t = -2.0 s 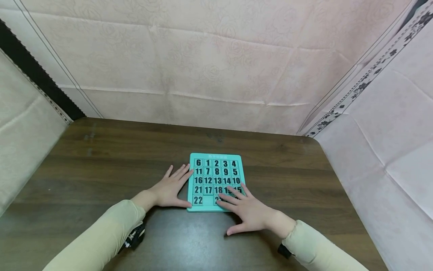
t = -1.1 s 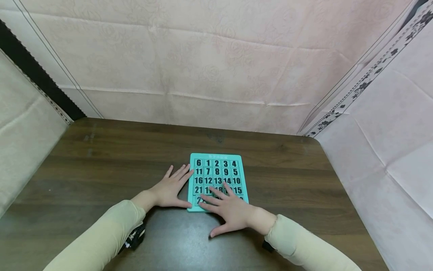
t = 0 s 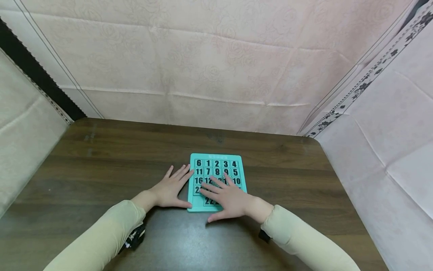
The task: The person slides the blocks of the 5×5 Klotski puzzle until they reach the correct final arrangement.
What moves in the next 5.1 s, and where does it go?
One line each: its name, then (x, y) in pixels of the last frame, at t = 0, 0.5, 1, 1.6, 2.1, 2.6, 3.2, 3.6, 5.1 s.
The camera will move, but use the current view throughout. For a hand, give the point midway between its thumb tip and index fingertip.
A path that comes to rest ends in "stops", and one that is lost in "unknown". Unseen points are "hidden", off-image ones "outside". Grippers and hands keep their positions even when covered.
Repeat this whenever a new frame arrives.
teal number 21 tile: (199, 190) (199, 195) (199, 199) stops
teal number 16 tile: (198, 181) (198, 181) (198, 181) (198, 181) hidden hidden hidden (199, 190) (199, 190)
teal number 11 tile: (199, 172) (199, 172) (199, 172) (199, 172) (199, 172) (199, 172) (199, 172) hidden (199, 181)

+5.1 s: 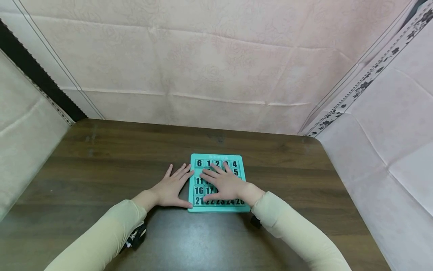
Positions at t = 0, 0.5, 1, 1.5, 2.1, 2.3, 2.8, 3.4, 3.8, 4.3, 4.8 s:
teal number 1 tile: (209, 163) (209, 163) (209, 163) (209, 163) hidden hidden hidden (200, 163) stops

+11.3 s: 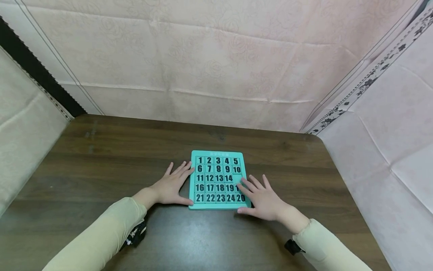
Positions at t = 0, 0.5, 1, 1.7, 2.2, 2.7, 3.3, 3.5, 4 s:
teal number 15 tile: (239, 188) (239, 185) (239, 182) (238, 179) stops
teal number 20 tile: (241, 198) (241, 198) (241, 198) (241, 198) (241, 198) (240, 192) stops

